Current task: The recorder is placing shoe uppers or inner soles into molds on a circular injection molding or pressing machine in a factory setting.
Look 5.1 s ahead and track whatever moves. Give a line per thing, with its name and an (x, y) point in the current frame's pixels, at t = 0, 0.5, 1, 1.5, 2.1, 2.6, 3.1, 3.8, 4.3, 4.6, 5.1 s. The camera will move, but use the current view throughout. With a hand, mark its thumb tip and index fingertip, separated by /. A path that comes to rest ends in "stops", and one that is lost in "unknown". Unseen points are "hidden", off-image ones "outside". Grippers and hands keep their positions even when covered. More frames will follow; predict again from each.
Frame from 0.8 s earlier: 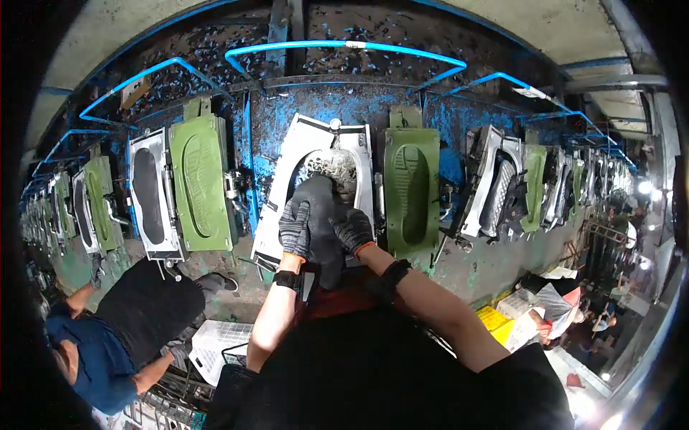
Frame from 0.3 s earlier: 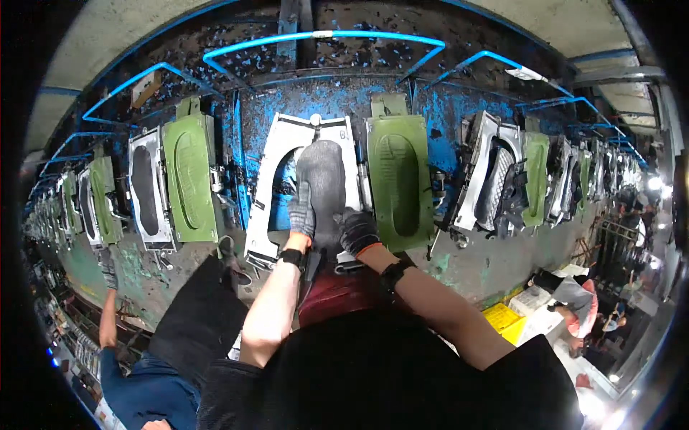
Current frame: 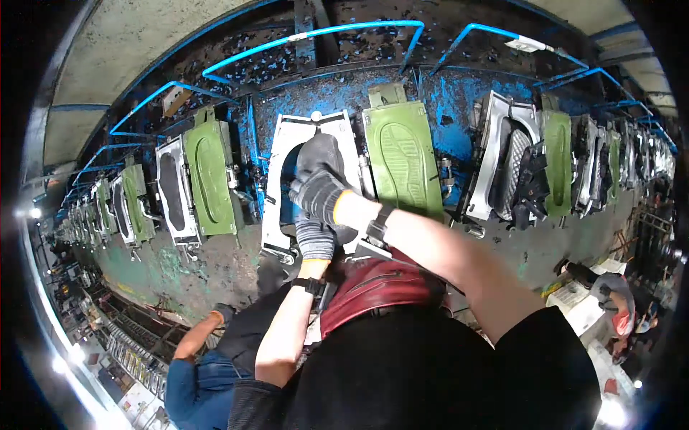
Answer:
black shoe upper with gray insole: (531, 183) (531, 183) (531, 183) (531, 183) (531, 183) (531, 183) (531, 183) (555, 158) (466, 181) (489, 191) (510, 164)
silver hinged mold frame: (273, 183) (283, 196) (289, 199) (297, 198) stops
left hand: (324, 223)/(317, 209) (302, 263)/(279, 228) (314, 194)/(300, 174) (348, 170)/(332, 142) (352, 176)/(334, 147) (295, 177)/(310, 179) (395, 211)/(386, 187) (516, 148)/(496, 120) (471, 181)/(461, 179) (474, 168)/(463, 166) (498, 133)/(482, 126)
right hand: (306, 205)/(306, 202) (319, 203)/(311, 193) (327, 265)/(341, 216) (335, 264)/(339, 230) (343, 289)/(347, 274) (356, 286)/(354, 268) (403, 277)/(409, 268) (549, 176)/(547, 172) (479, 231)/(477, 228) (500, 173)/(495, 175) (521, 163)/(523, 165)

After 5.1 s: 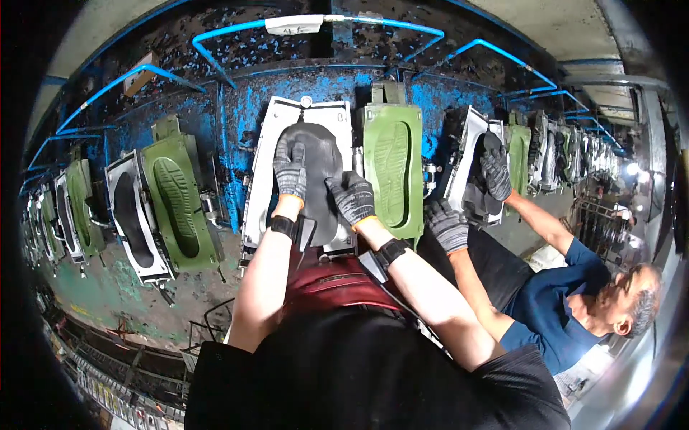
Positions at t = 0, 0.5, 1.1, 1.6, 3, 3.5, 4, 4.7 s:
silver hinged mold frame: (261, 175) (261, 175) (266, 184) (288, 187) stops
left hand: (301, 143)/(288, 136) (304, 177)/(294, 177) (292, 233)/(285, 206) (308, 248)/(284, 212) (341, 189)/(330, 148) (338, 175)/(327, 140) (339, 172)/(327, 140) (352, 170)/(342, 142)
right hand: (332, 178)/(342, 179) (327, 184)/(331, 184) (286, 166)/(287, 160) (318, 205)/(305, 170) (317, 274)/(327, 237) (313, 279)/(321, 237) (317, 277)/(320, 241) (322, 273)/(322, 264)

